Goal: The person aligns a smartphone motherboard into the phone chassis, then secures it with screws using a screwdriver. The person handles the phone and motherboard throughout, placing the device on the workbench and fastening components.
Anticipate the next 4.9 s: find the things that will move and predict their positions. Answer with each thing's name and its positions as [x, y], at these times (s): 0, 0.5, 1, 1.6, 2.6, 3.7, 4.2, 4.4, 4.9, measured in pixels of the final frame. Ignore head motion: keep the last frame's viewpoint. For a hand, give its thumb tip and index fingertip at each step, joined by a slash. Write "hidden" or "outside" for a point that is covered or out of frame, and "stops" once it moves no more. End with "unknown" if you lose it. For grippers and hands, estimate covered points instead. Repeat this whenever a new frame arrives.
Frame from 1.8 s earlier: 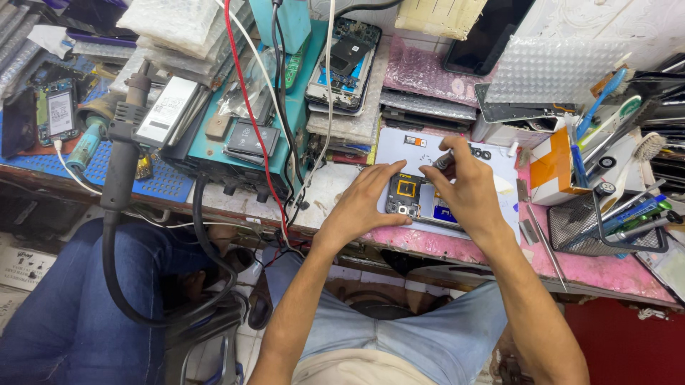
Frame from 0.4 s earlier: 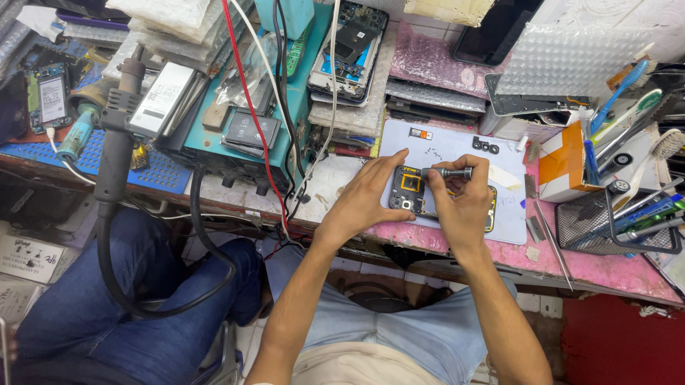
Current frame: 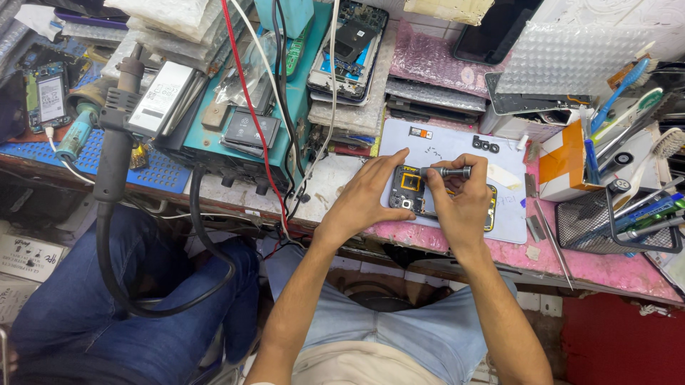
small precision screwdriver: [449, 171] [443, 170] [405, 153] [410, 159] [477, 158] [456, 174] [442, 181] stops
left hand: [410, 219]/[407, 150] [409, 220]/[407, 150] [411, 218]/[396, 144] [411, 221]/[393, 142] [409, 219]/[394, 144] [410, 220]/[395, 143] [409, 231]/[400, 146] stops
right hand: [431, 171]/[453, 165] [426, 170]/[446, 159] [398, 155]/[396, 136] [402, 155]/[403, 134] [466, 156]/[488, 149] [439, 170]/[464, 165] [427, 174]/[448, 174] stops

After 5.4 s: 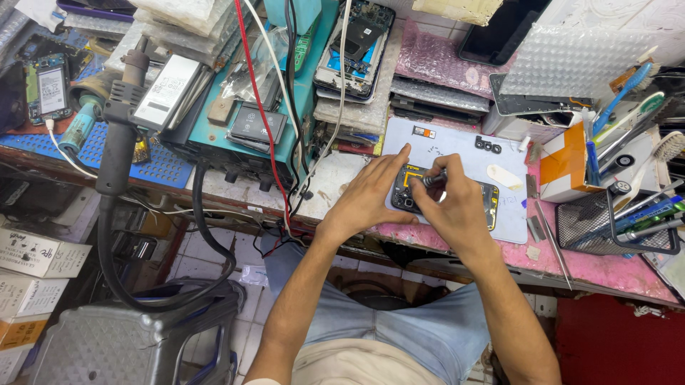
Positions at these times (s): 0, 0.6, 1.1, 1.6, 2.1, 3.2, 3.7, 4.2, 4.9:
small precision screwdriver: [433, 183] [428, 182] [430, 184] [410, 185] [408, 177] [406, 183] [408, 180] [405, 181] [474, 163]
right hand: [413, 183]/[434, 172] [411, 188]/[427, 170] [413, 187]/[432, 172] [408, 199]/[409, 177] [405, 173]/[410, 162] [402, 185]/[394, 161] [405, 177]/[401, 151] [386, 185]/[402, 164] [455, 159]/[480, 153]

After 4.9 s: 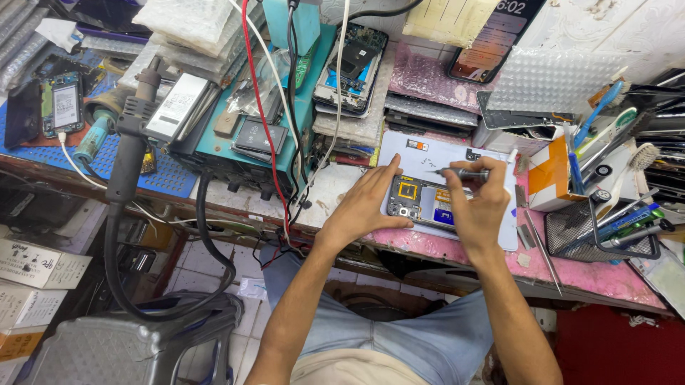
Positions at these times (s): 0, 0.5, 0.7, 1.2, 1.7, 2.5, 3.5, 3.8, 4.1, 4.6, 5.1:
small precision screwdriver: [464, 173] [467, 171] [466, 171] [457, 191] [440, 205] [435, 202] [433, 205] [418, 194] [409, 190] [412, 190] [439, 187]
right hand: [448, 170]/[471, 164] [457, 171]/[472, 164] [455, 171]/[471, 165] [447, 190]/[471, 183] [433, 208]/[454, 196] [427, 206]/[445, 194] [428, 207]/[448, 196] [409, 200]/[417, 178] [407, 193]/[405, 171] [410, 188]/[413, 179] [424, 187]/[442, 174]

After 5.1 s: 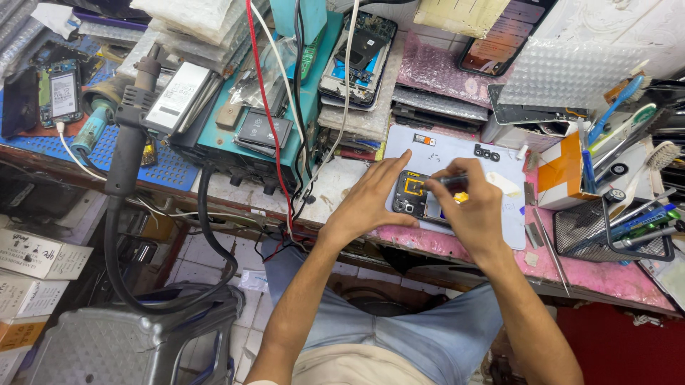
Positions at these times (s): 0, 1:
small precision screwdriver: [447, 182] [460, 166]
right hand: [431, 181]/[451, 168] [456, 169]/[471, 162]

